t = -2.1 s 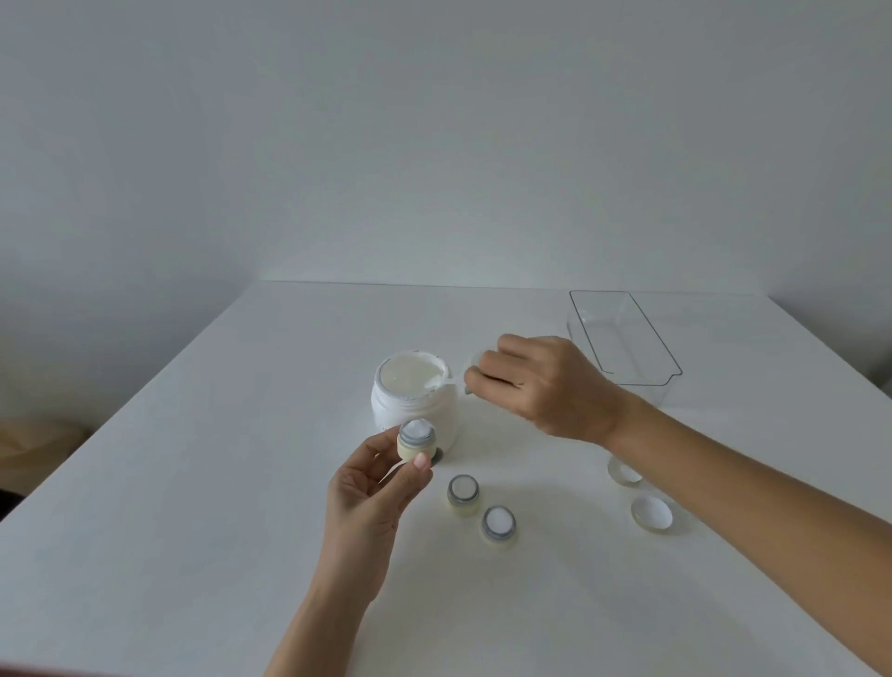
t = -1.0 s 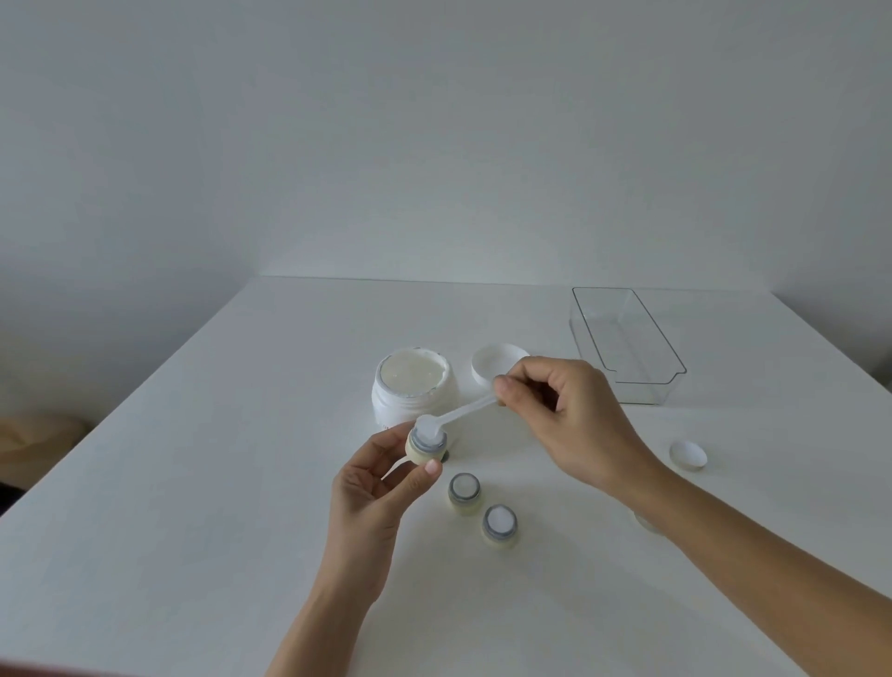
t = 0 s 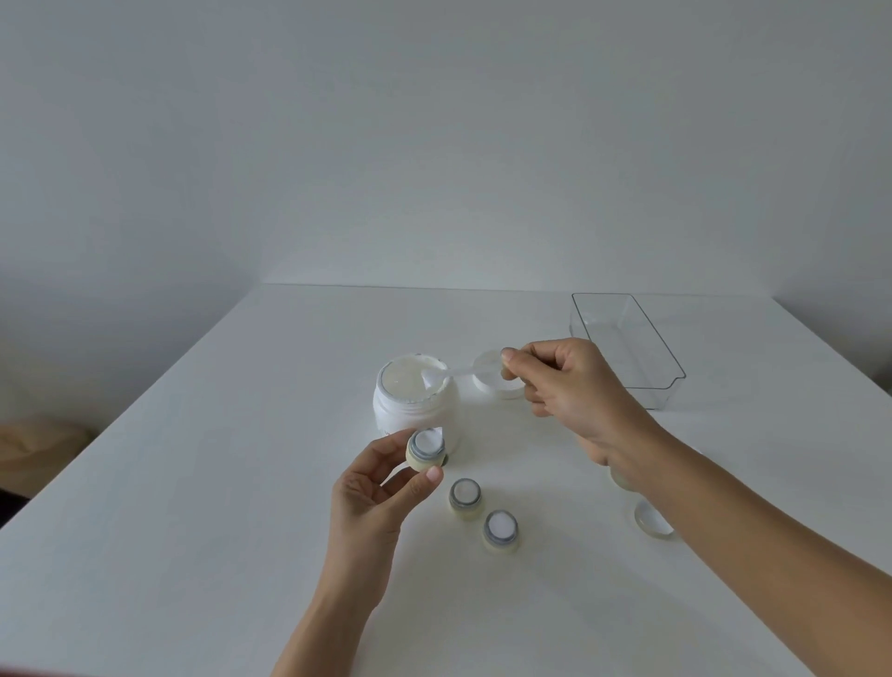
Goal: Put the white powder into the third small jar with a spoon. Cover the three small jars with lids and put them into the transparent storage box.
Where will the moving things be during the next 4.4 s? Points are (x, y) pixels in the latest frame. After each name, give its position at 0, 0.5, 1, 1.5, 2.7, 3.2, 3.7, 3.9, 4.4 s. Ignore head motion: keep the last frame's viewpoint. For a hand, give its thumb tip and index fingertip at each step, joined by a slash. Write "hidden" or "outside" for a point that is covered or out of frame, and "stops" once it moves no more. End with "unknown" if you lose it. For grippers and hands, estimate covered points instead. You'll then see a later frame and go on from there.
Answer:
small white plastic spoon: (467, 370) (479, 372) (470, 412) (469, 366) (473, 402) (474, 365) (520, 357) (523, 367) (525, 384)
left hand: (440, 477)/(426, 436) (438, 476)/(425, 435) (425, 458)/(429, 422) (427, 461)/(436, 425) (432, 464)/(429, 421) (415, 460)/(423, 424) (422, 460)/(425, 418) (428, 465)/(425, 423) (432, 476)/(428, 437)
right hand: (504, 350)/(503, 383) (517, 343)/(527, 373) (496, 373)/(508, 400) (496, 341)/(505, 371) (511, 370)/(526, 404) (504, 341)/(510, 376) (553, 345)/(552, 375) (554, 357)/(566, 386) (553, 372)/(580, 408)

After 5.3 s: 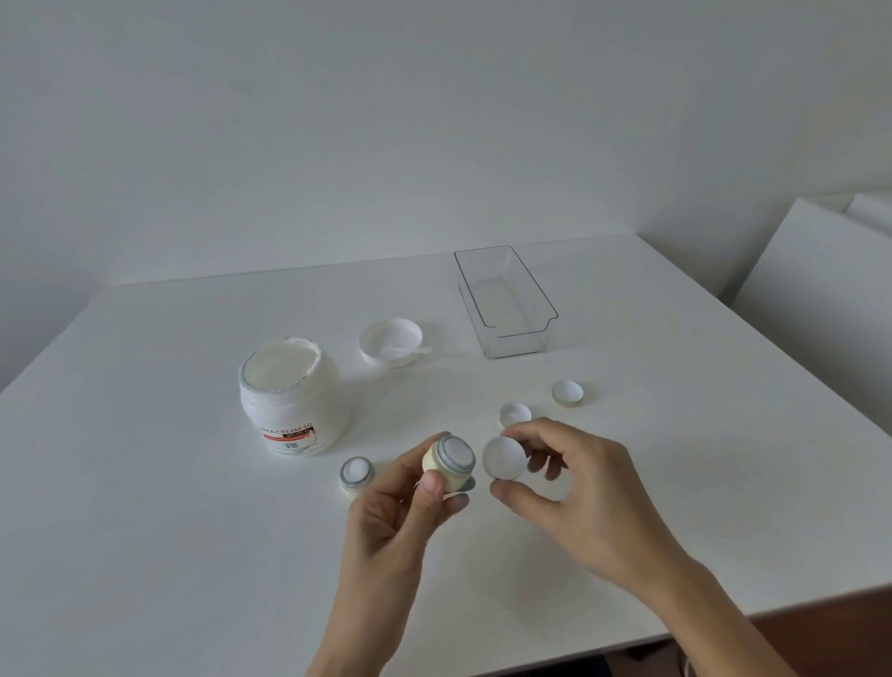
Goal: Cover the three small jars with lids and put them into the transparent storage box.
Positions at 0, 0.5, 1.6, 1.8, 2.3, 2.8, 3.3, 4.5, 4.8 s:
small cream-colored jar: (449, 462) (463, 482) (440, 508) (438, 508) (426, 491) (424, 494) (421, 491) (461, 403) (461, 406)
small gold lid with white lining: (505, 458) (482, 478) (460, 493) (458, 490) (448, 482) (444, 488) (440, 486) (462, 393) (461, 395)
left hand: (436, 475)/(454, 436) (463, 490)/(482, 458) (430, 480)/(481, 496) (431, 480)/(478, 496) (453, 498)/(459, 467) (461, 517)/(454, 471) (464, 511)/(442, 455) (426, 509)/(389, 494) (430, 518)/(405, 495)
right hand: (494, 492)/(502, 456) (484, 505)/(467, 451) (478, 500)/(444, 471) (477, 503)/(445, 465) (469, 490)/(447, 454) (454, 477)/(458, 484) (457, 451)/(486, 505) (467, 401)/(459, 387) (500, 428)/(518, 369)

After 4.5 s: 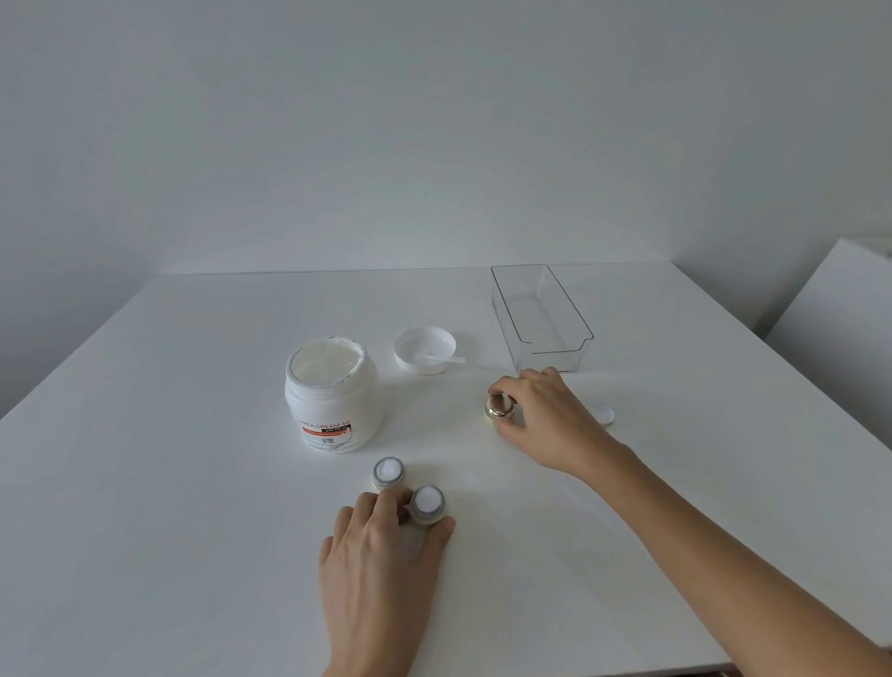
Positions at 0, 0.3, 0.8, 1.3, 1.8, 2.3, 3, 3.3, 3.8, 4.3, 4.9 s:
small cream-colored jar: (428, 507) (436, 499) (461, 482) (469, 492) (468, 496) (466, 492) stops
small gold lid with white lining: (543, 428) (543, 428) (513, 468) (486, 483) (482, 488) (480, 481) (481, 486) (481, 483) (482, 484) (471, 477) (476, 483)
left hand: (454, 514)/(418, 496) (458, 524)/(437, 498) (478, 512)/(466, 473) (479, 520)/(467, 472) (483, 525)/(472, 488) (475, 512)/(473, 483) (481, 523)/(472, 484) (472, 513)/(472, 481) (478, 520)/(469, 482) (465, 509)/(466, 479) (477, 518)/(468, 479)
right hand: (498, 412)/(490, 398) (530, 442)/(550, 385) (511, 492)/(494, 453) (492, 502)/(475, 462) (482, 501)/(478, 478) (484, 499)/(473, 472) (468, 482)/(494, 498) (489, 499)/(465, 467) (487, 501)/(462, 466) (473, 491)/(460, 471) (466, 477)/(491, 496)

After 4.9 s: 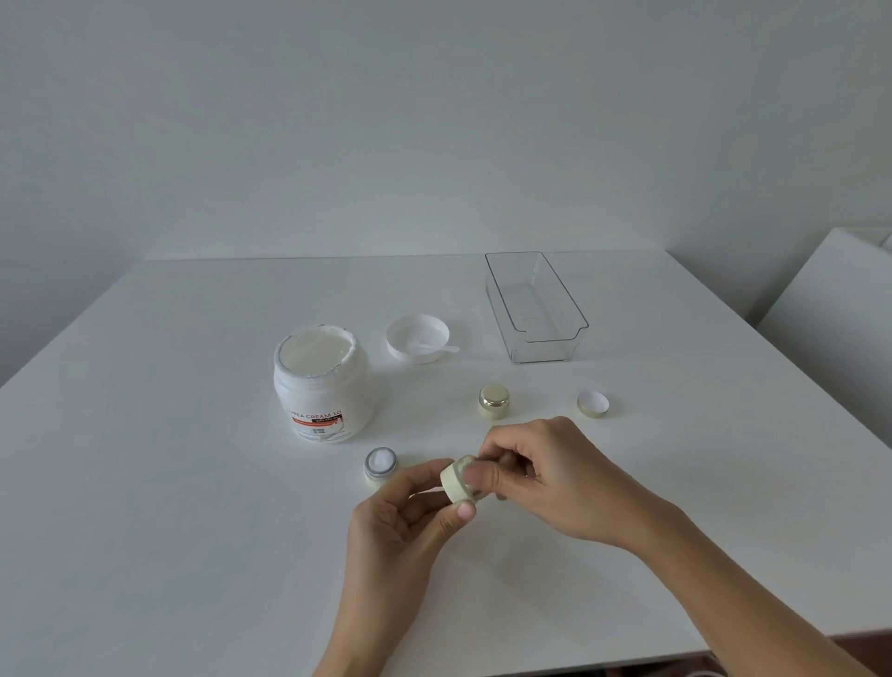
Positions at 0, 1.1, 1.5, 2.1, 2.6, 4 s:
small cream-colored jar: (456, 483) (454, 479) (457, 480) (465, 478) (491, 448) hidden
small cream-colored jar: (381, 466) (381, 466) (381, 466) (381, 466) (381, 466) (455, 462)
small gold lid with white lining: (471, 475) (469, 472) (473, 474) (479, 472) (494, 439) hidden
small gold lid with white lining: (592, 403) (592, 403) (592, 403) (592, 403) (592, 403) (487, 445)
left hand: (471, 509)/(462, 469) (468, 509)/(458, 466) (475, 513)/(463, 467) (484, 511)/(478, 462) (406, 485)/(363, 446) (464, 497)/(446, 456)
right hand: (460, 468)/(485, 486) (472, 464)/(483, 481) (471, 469)/(467, 461) (466, 459)/(464, 465) (491, 437)/(477, 430) (489, 465)/(469, 422)

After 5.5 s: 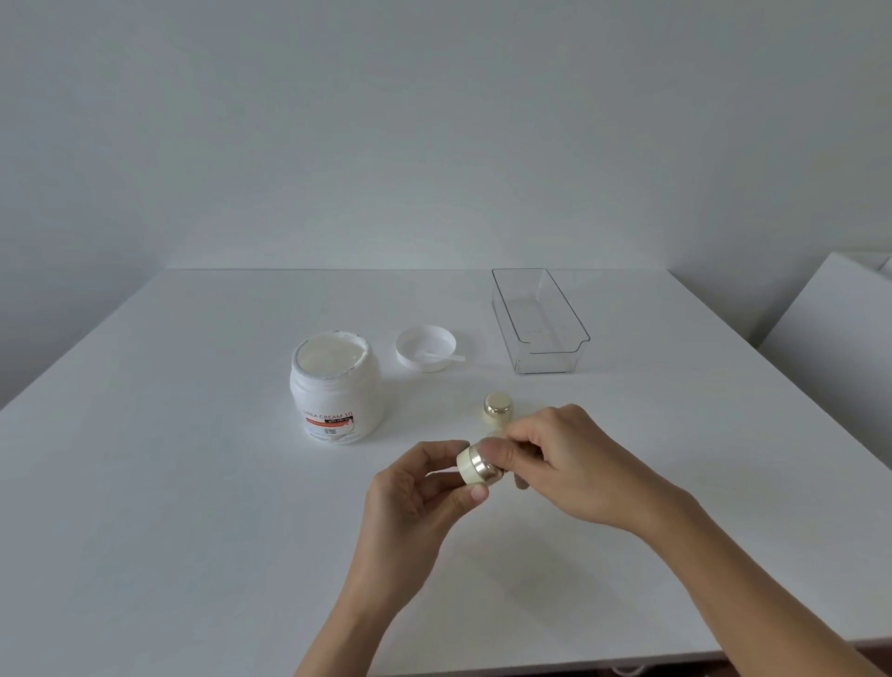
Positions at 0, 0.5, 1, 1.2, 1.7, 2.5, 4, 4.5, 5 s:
small cream-colored jar: (498, 415) (498, 415) (498, 415) (498, 415) (498, 415) (498, 415) (620, 379) (616, 348) (574, 292)
small cream-colored jar: hidden hidden hidden (502, 457) (500, 455) (497, 448) (524, 328) (523, 333) (534, 320)
small cream-colored jar: (472, 466) (482, 462) (524, 440) (566, 370) (551, 332) (554, 348) (561, 343) stops
small gold lid with white lining: (498, 403) (498, 403) (498, 403) (498, 403) (498, 403) (498, 403) (631, 371) (627, 341) (583, 285)
small gold lid with white lining: hidden hidden hidden (502, 446) (500, 446) (496, 442) hidden hidden (527, 318)
small gold lid with white lining: (486, 461) (495, 456) (538, 434) (577, 366) (556, 324) (553, 342) stops
left hand: (484, 492)/(474, 458) (491, 486)/(483, 453) (536, 464)/(521, 423) (537, 464)/(515, 412) (516, 455)/(510, 425) (519, 454)/(509, 433) (527, 329)/(526, 313) (527, 323)/(528, 305) (511, 386)/(512, 360)
right hand: (477, 445)/(506, 470) (486, 461)/(486, 459) (525, 435)/(523, 441) (568, 373)/(567, 366) (554, 329)/(553, 326) (543, 308)/(544, 316) (615, 386)/(607, 365) (614, 356)/(605, 331) (580, 297)/(570, 275)

